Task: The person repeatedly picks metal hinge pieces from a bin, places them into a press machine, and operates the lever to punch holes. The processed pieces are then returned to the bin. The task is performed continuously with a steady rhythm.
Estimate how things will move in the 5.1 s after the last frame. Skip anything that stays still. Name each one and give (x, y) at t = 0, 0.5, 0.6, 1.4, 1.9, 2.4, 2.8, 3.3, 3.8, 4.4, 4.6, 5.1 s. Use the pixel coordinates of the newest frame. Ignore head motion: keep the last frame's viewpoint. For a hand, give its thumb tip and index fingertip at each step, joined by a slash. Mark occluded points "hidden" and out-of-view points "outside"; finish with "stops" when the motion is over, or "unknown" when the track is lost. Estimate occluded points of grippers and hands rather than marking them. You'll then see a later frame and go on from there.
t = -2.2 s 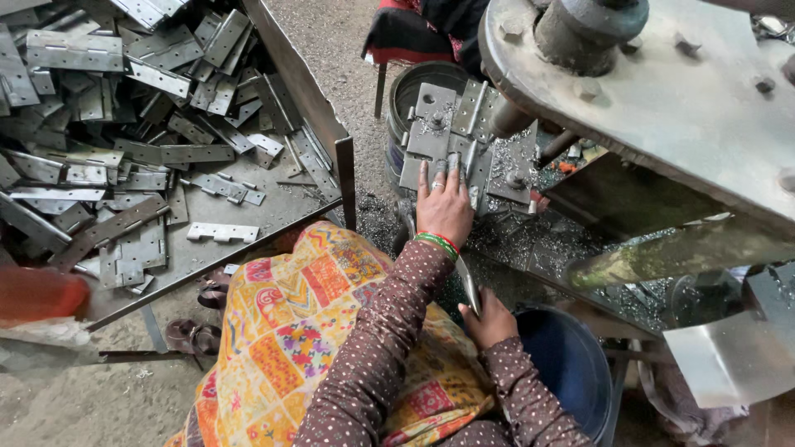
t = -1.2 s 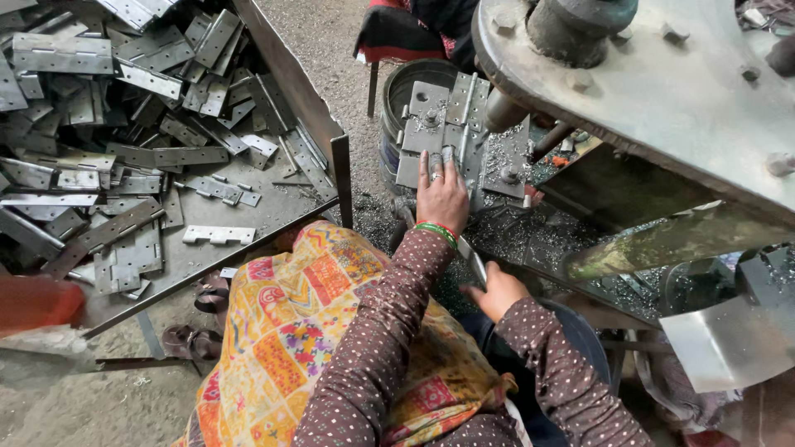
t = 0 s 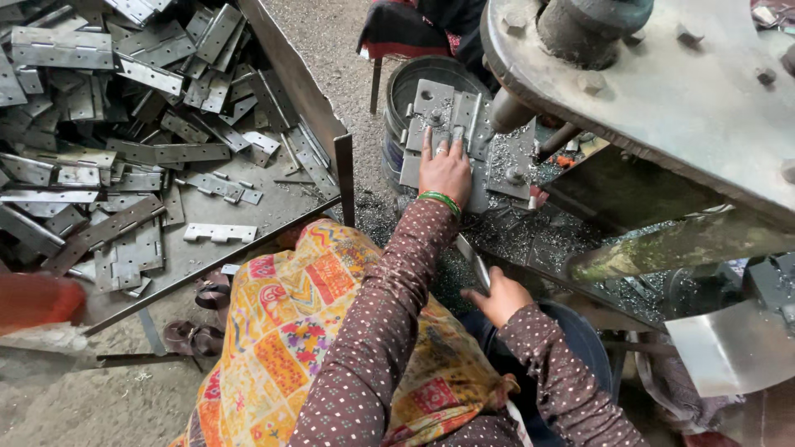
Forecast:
metal press lever: (478, 267) (483, 272) (480, 267) (489, 271) (485, 271) (477, 277) (469, 286) (472, 282) (476, 270) (468, 276) (466, 281) (466, 287)
steel hinge: (470, 128) (475, 127) (471, 152) (459, 179) (474, 180) (474, 181) (474, 178) (467, 174) (469, 154) (468, 152) (470, 153) (472, 143)
left hand: (462, 162)/(459, 155) (464, 166)/(463, 155) (464, 199)/(461, 183) (477, 187)/(472, 158) (480, 202)/(469, 177) (469, 196)/(466, 177) (462, 205)/(459, 188) (460, 204)/(457, 184) (463, 189)/(460, 171) (457, 188)/(455, 173) (457, 194)/(455, 178) (463, 178)/(461, 167)
right hand: (467, 296)/(493, 284) (479, 287)/(496, 273) (488, 274)/(504, 257) (503, 275)/(515, 260) (498, 282)/(508, 269) (470, 304)/(498, 282) (458, 317)/(478, 301) (460, 307)/(492, 285) (467, 302)/(492, 288) (461, 299)/(486, 285) (457, 308)/(479, 295) (459, 307)/(480, 292)

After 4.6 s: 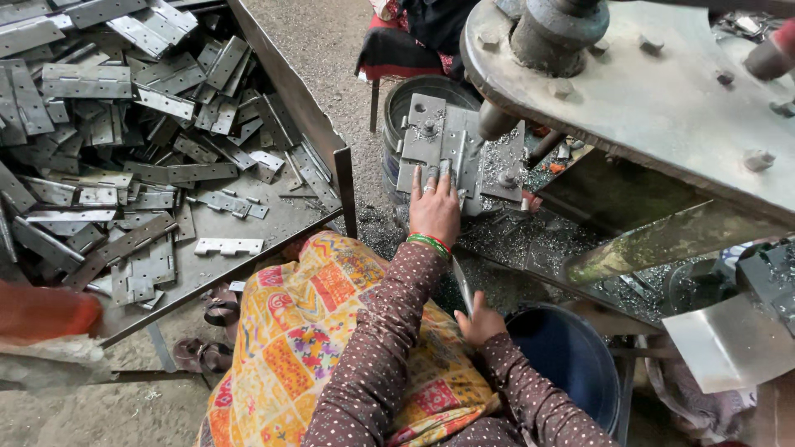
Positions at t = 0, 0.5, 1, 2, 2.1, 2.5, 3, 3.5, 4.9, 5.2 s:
metal press lever: (463, 288) (463, 294) (467, 288) (491, 254) (494, 253) (498, 252) (490, 255) (498, 256) (475, 267) (473, 272)
steel hinge: (460, 163) (462, 154) (462, 139) (462, 133) (462, 133) (462, 133) (462, 133) (462, 133) (462, 133) (464, 124)
steel hinge: (139, 235) (139, 235) (139, 235) (139, 235) (139, 235) (139, 235) (168, 239) (174, 239) (457, 189) (458, 182)
steel hinge: (161, 258) (161, 258) (161, 258) (164, 249) (164, 248) (165, 245) (190, 255) stops
left hand: (449, 201)/(447, 186) (455, 187)/(453, 177) (455, 173)/(453, 168) (172, 260)/(159, 255) (165, 258)/(157, 255) (192, 261)/(177, 255) (177, 257)/(167, 247) (164, 248)/(162, 242) (456, 218)/(450, 193) (453, 208)/(451, 191)
right hand: (455, 315)/(476, 302) (457, 313)/(477, 299) (460, 313)/(485, 298) (509, 262)/(517, 256) (515, 260)/(523, 255) (514, 261)/(519, 258) (507, 268)/(511, 261) (519, 268)/(524, 263) (474, 276)/(479, 268) (470, 290)/(485, 268)

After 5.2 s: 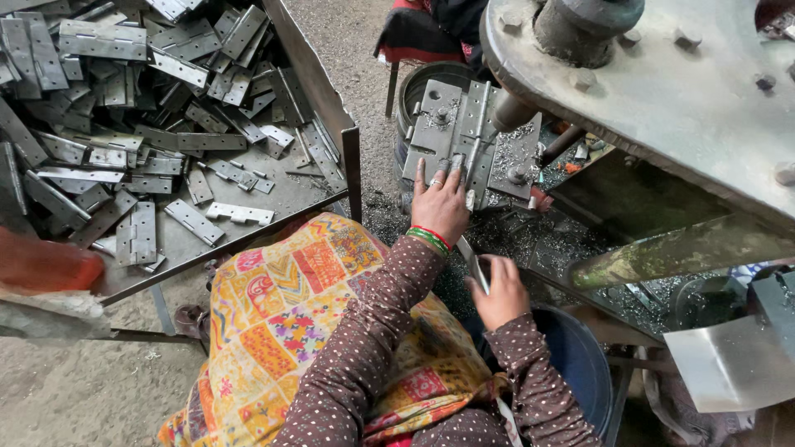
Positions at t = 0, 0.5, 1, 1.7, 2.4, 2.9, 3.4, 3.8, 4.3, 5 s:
metal press lever: (475, 266) (478, 261) (470, 275) (476, 265) (474, 269) (480, 273) (477, 262) (476, 264) (464, 287) (468, 282)
steel hinge: (467, 171) (461, 162) (455, 154) (461, 127) (451, 174) (442, 182) (435, 158) (457, 173) stops
left hand: (459, 198)/(460, 180) (459, 188)/(457, 169) (460, 182)/(461, 163) (464, 167)/(462, 155) (458, 219)/(455, 205) (477, 193)/(475, 186) (438, 173)/(438, 148) (460, 209)/(456, 185) (459, 204)/(454, 185) (455, 200)/(453, 182)
right hand: (470, 283)/(488, 262) (467, 290)/(493, 279) (458, 301)/(487, 287) (462, 294)/(490, 285) (486, 263)/(507, 245) (493, 261)/(515, 248) (489, 266)/(505, 251) (487, 269)/(500, 251) (454, 310)/(476, 291) (454, 307)/(484, 286)

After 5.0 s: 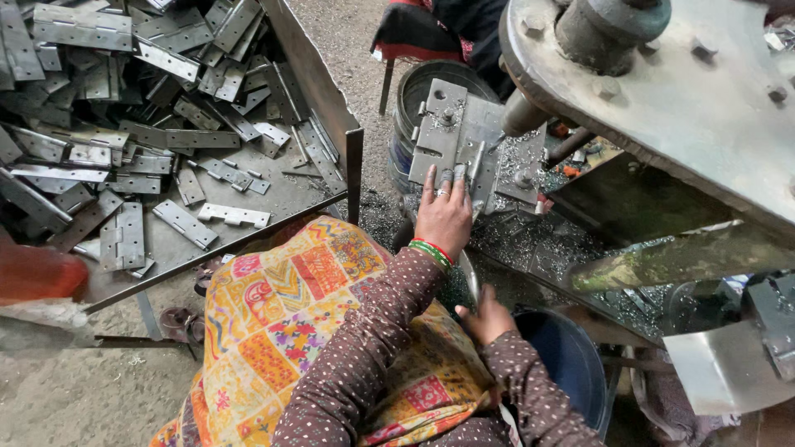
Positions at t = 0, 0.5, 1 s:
steel hinge: (475, 175) (475, 152) (485, 132)
left hand: (463, 200)/(461, 182) (467, 191)/(463, 171) (474, 171)/(473, 154)

